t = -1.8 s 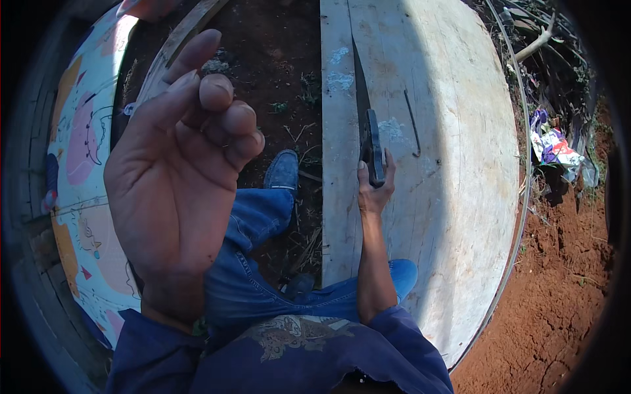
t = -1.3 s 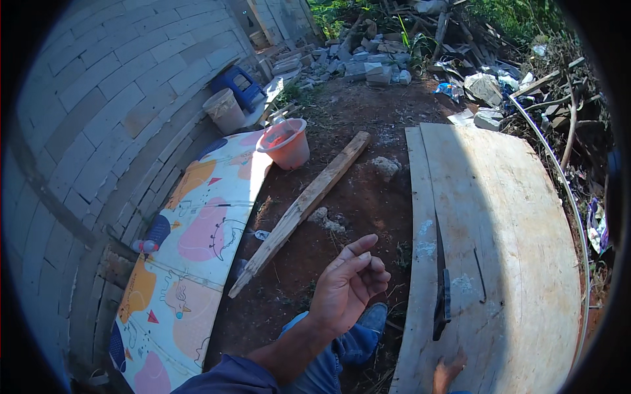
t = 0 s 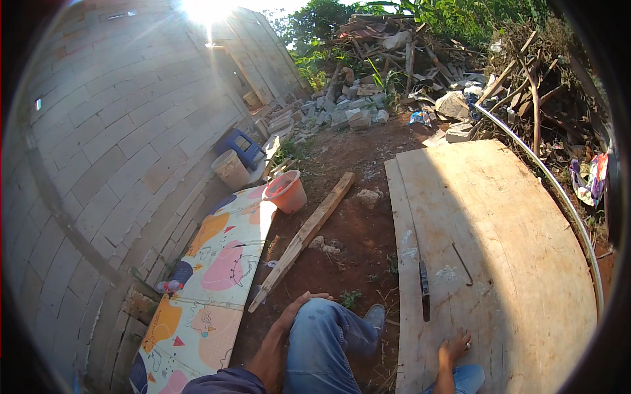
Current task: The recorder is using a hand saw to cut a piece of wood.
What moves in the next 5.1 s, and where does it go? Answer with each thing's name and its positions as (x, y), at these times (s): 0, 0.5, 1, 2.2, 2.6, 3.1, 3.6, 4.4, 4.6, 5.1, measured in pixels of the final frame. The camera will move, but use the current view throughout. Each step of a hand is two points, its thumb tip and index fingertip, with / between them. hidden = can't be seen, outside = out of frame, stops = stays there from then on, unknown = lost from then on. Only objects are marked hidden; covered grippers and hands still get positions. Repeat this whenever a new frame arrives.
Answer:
hand saw with black handle: (423, 276) (423, 276) (423, 276) (423, 276) (421, 260) (434, 323) (433, 312) (431, 321) (431, 280) (434, 271)
left hand: (309, 292)/(328, 296) (315, 296)/(332, 300) (339, 307)/(341, 300) (422, 301)/(406, 298) (419, 301)/(404, 298) (418, 304)/(404, 301) (418, 307)/(404, 305) (419, 303)/(405, 302) (423, 300)/(408, 300) (428, 299)/(414, 298)
right hand: (446, 342)/(461, 329) (443, 344)/(457, 334) (444, 345)/(458, 333) (441, 343)/(462, 331) (419, 277)/(430, 268) (432, 356)/(444, 344) (434, 344)/(444, 334) (433, 353)/(445, 343) (436, 303)/(443, 294) (439, 287)/(445, 279)

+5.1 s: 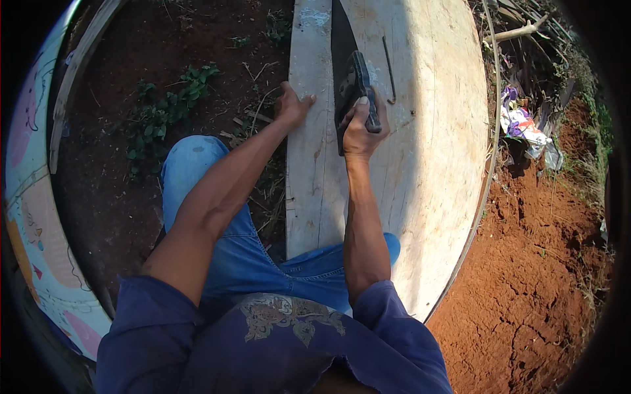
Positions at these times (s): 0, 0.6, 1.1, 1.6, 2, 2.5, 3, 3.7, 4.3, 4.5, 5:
hand saw with black handle: (351, 67) (336, 82) (336, 103) (336, 119) (339, 82) (338, 97) (338, 111) (346, 93) (342, 70) (348, 176) (347, 163)
left hand: (314, 95)/(288, 86) (300, 99)/(274, 92) (298, 101)/(273, 93) unknown
right hand: (362, 100)/(370, 89) (349, 126)/(357, 112) (347, 156)/(353, 140) (349, 177)/(355, 160) (348, 124)/(356, 110) (350, 146)/(354, 130) (350, 165)/(354, 149) (355, 135)/(360, 122) (352, 101)/(358, 91) (364, 225)/(368, 203) (363, 229)/(366, 204)

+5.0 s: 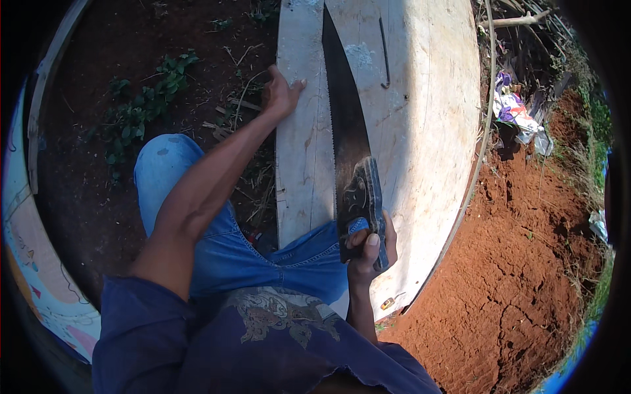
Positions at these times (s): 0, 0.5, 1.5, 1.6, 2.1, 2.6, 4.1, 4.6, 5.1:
hand saw with black handle: (355, 156) (353, 142) (363, 65) (359, 64) (355, 70) (343, 79) (346, 167) (348, 180) (347, 68)
right hand: (372, 231)/(375, 204) (371, 214)/(376, 192) (365, 132)/(372, 116) (365, 117)/(371, 102) (364, 118)/(371, 103) (359, 130)/(367, 115) (356, 220)/(362, 200) (360, 232)/(366, 209) (341, 120)/(370, 99)

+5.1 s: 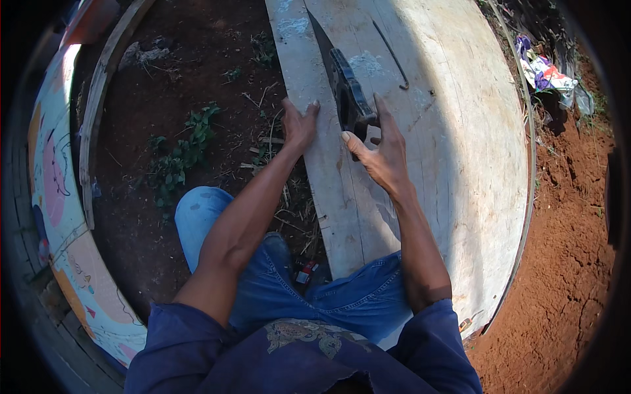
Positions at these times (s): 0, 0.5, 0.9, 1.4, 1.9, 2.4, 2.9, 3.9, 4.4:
hand saw with black handle: (341, 74) (341, 74) (341, 74) (341, 74) (341, 74) (341, 74) (341, 74) (356, 112) (362, 120)
left hand: (317, 103)/(294, 101) (304, 95)/(293, 101) (300, 93)/(291, 99) (277, 84)/(261, 85) (250, 242)/(250, 228) (295, 260)/(295, 254) (312, 259)/(308, 253) (319, 153)/(311, 153) (318, 154)/(311, 158)
right hand: (352, 132)/(377, 102) (427, 207)/(444, 199) (430, 206)/(444, 199) (426, 200)/(440, 194) (425, 199)/(436, 193) (425, 201)/(433, 193) (420, 200)/(432, 191) (371, 163)/(377, 157) (375, 172)/(378, 179)

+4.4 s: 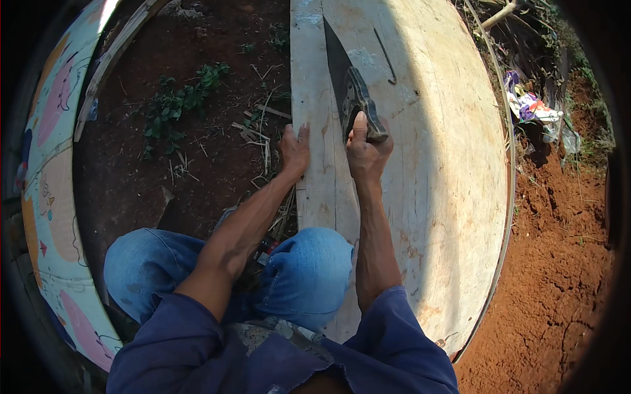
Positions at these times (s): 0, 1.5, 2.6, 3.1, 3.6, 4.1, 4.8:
hand saw with black handle: (350, 84) (348, 139) (351, 145) (355, 134) (352, 117) (340, 75) (360, 182)
left hand: (304, 124)/(297, 131) (303, 125)/(297, 131) (304, 124)/(299, 131) (306, 123)/(301, 130) (307, 123)/(303, 129) (311, 96)/(298, 102) (303, 96)/(294, 105)
right hand: (358, 127)/(359, 138) (360, 191)/(361, 197) (365, 193)/(364, 197) (362, 173)/(360, 184) (361, 153)/(362, 167) (356, 100)/(362, 93) (382, 234)/(388, 210)

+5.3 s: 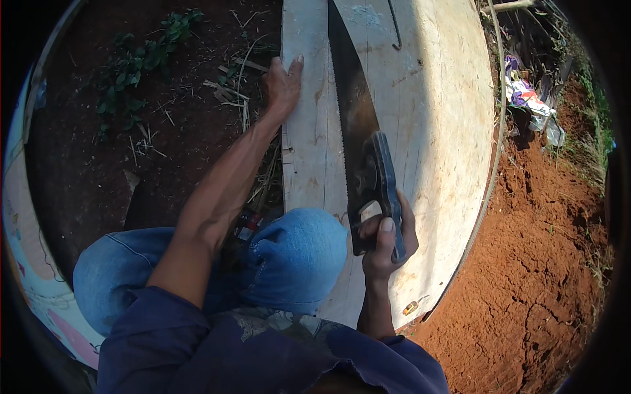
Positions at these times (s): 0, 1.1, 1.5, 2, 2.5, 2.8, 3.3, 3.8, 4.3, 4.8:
hand saw with black handle: (364, 141) (365, 58) (364, 67) (361, 56) (363, 59) (361, 149) (369, 146) (361, 140) (359, 79) (359, 79)
left hand: (306, 57)/(292, 66) (313, 59)/(298, 67) (311, 58)/(296, 67) (313, 58)/(298, 67) (313, 58)/(298, 67) (306, 56)/(291, 64) (305, 54)/(290, 62) (302, 56)/(287, 64) (274, 88)/(265, 98) (175, 301)/(204, 300)
right hand: (388, 196)/(391, 172) (379, 90)/(379, 77) (382, 119)/(385, 102) (379, 94)/(382, 79) (377, 100)/(382, 84) (383, 214)/(389, 186) (383, 210)/(389, 184) (379, 208)/(386, 182) (344, 144)/(379, 123) (317, 312)/(325, 301)

